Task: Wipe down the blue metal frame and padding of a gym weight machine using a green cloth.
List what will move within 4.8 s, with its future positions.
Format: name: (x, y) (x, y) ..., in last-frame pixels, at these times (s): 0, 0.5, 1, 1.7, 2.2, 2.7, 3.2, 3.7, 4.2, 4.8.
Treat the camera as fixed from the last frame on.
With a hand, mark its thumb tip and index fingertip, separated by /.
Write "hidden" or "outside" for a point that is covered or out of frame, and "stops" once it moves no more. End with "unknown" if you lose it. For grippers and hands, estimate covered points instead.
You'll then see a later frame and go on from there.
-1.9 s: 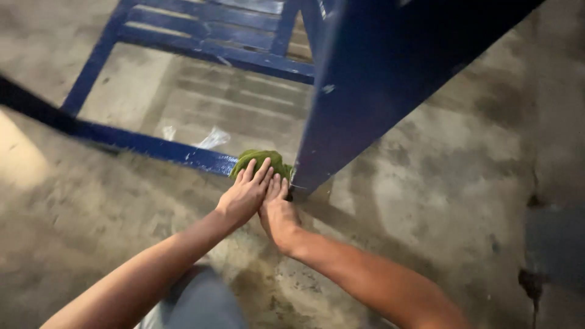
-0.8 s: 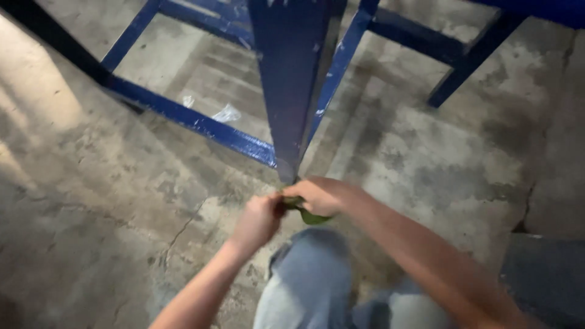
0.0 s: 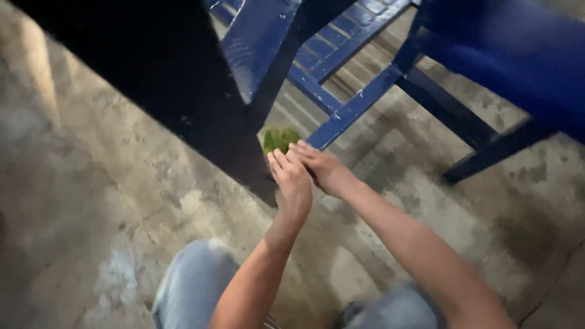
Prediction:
green cloth: (282, 143) (286, 162) (287, 163) (303, 147) (289, 149) (280, 155) (297, 147) (311, 133) (322, 123) (325, 114)
left hand: (293, 160)/(285, 150) (304, 177)/(291, 164) (307, 178)/(296, 163) (318, 156)/(310, 142) (309, 153)/(299, 144) (298, 169)/(288, 159) (317, 153)/(306, 145) (328, 143)/(318, 134) (341, 136)/(333, 121) (344, 122)/(336, 110)
right hand: (306, 164)/(290, 149) (315, 177)/(300, 165) (318, 173)/(307, 160) (327, 156)/(320, 142) (319, 150)/(304, 141) (308, 167)/(295, 154) (328, 150)/(312, 141) (343, 144)/(325, 131) (345, 130)/(334, 121) (345, 120)/(339, 110)

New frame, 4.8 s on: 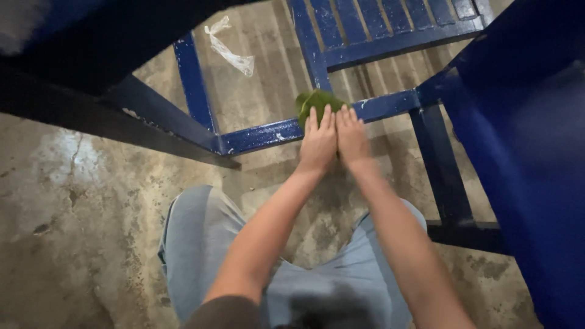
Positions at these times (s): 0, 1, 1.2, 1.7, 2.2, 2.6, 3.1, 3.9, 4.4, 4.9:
green cloth: (319, 108) (347, 99) (352, 99) (376, 93) (358, 102) (291, 122) (250, 131) (298, 212) outside outside
left hand: (332, 131)/(332, 112) (357, 124)/(360, 104) (358, 128)/(362, 107) (381, 115)/(384, 98) (360, 131)/(362, 109) (301, 148)/(298, 128) (269, 154)/(258, 132) (259, 193)/(265, 145) (172, 40)/outside (186, 151)/(16, 16)
right hand: (339, 127)/(339, 111) (366, 119)/(364, 105) (368, 119)/(370, 105) (391, 116)/(393, 97) (368, 123)/(370, 106) (309, 137)/(308, 121) (272, 147)/(264, 129) (320, 181)/(266, 132) (216, 18)/outside (190, 102)/(26, 3)

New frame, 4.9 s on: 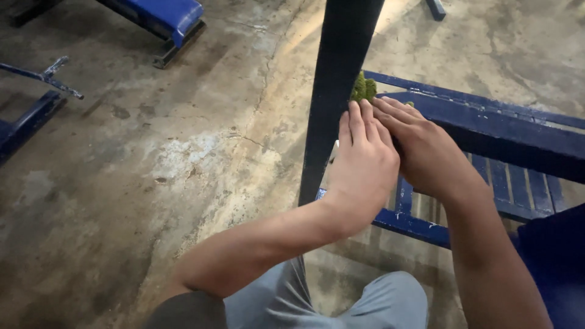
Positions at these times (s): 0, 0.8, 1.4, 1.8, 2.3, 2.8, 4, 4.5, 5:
green cloth: (367, 93) (388, 79) (390, 55) (399, 57) (410, 56) (402, 64) (386, 66) (396, 71) (431, 63)
left hand: (375, 152)/(370, 111) (379, 125)/(389, 84) (400, 94)/(396, 58) (391, 102)/(393, 62) (392, 93)/(387, 55) (390, 97)/(387, 63) (390, 93)/(386, 67) (399, 96)/(404, 65) (442, 93)/(447, 60)
right hand: (378, 143)/(364, 107) (417, 133)/(401, 92) (426, 100)/(419, 67) (427, 97)/(420, 58) (435, 64)/(428, 44) (412, 90)/(404, 58) (411, 87)/(406, 62) (422, 97)/(426, 69) (459, 93)/(465, 68)

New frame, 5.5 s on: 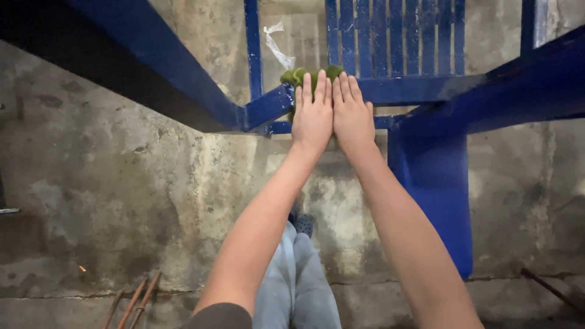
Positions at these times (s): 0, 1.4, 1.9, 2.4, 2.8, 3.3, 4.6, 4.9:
green cloth: (313, 82) (371, 80) (393, 78) (400, 81) (412, 83) (420, 78) (412, 81) (397, 82)
left hand: (326, 105)/(325, 77) (377, 119)/(385, 91) (395, 116)/(404, 89) (402, 109)/(415, 83) (422, 98)/(435, 73) (422, 105)/(437, 79) (414, 104)/(424, 76) (395, 110)/(401, 80)
right hand: (334, 105)/(336, 79) (384, 118)/(394, 93) (403, 113)/(415, 91) (416, 111)/(427, 88) (428, 108)/(447, 77) (428, 112)/(445, 83) (424, 106)/(438, 76) (407, 108)/(416, 79)

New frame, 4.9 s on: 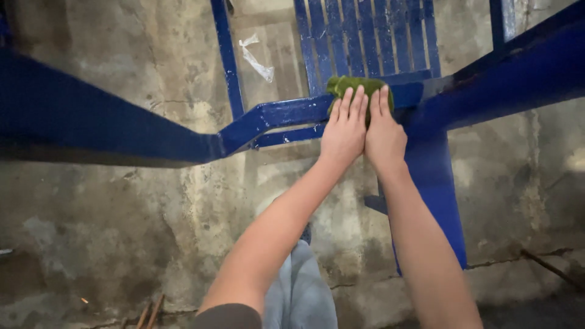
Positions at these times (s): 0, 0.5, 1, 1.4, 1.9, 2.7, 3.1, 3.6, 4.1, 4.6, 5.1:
green cloth: (360, 95) (318, 102) (284, 106) (264, 116) (240, 128) (285, 128) (387, 188) (489, 240) (564, 235) outside outside
left hand: (361, 122)/(363, 94) (321, 127)/(316, 102) (291, 130)/(284, 105) (272, 141)/(262, 116) (251, 154)/(239, 131) (294, 161)/(297, 136) (377, 195)/(387, 175) (472, 250)/(484, 225) (551, 254)/(567, 226) outside outside
right hand: (372, 120)/(378, 90) (335, 129)/(332, 98) (303, 130)/(298, 101) (289, 143)/(281, 112) (268, 153)/(256, 124) (304, 168)/(307, 134) (397, 204)/(403, 171) (506, 261)/(507, 222) (565, 256)/(584, 218) outside outside

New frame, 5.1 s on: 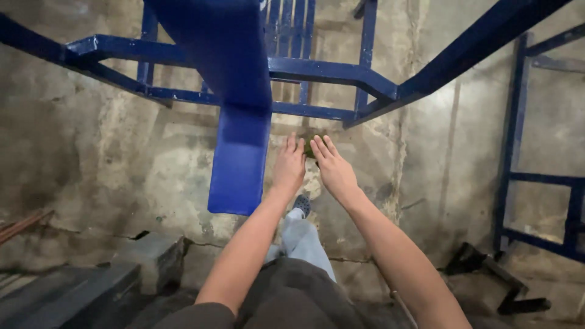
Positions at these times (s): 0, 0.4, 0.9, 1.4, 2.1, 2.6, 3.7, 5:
green cloth: (310, 148) (308, 123) (293, 58) (291, 56) (285, 55) (288, 52) (315, 62) (351, 63)
left hand: (303, 155)/(301, 139) (299, 116)/(297, 114) (297, 74)/(293, 61) (298, 75)/(292, 57) (293, 73)/(283, 59) (293, 67)/(292, 50) (322, 70)/(322, 53) (355, 80)/(359, 62)
right hand: (323, 162)/(313, 141) (323, 120)/(309, 105) (320, 74)/(305, 56) (311, 78)/(300, 59) (298, 75)/(290, 57) (306, 72)/(299, 54) (327, 73)/(328, 58) (359, 84)/(363, 67)

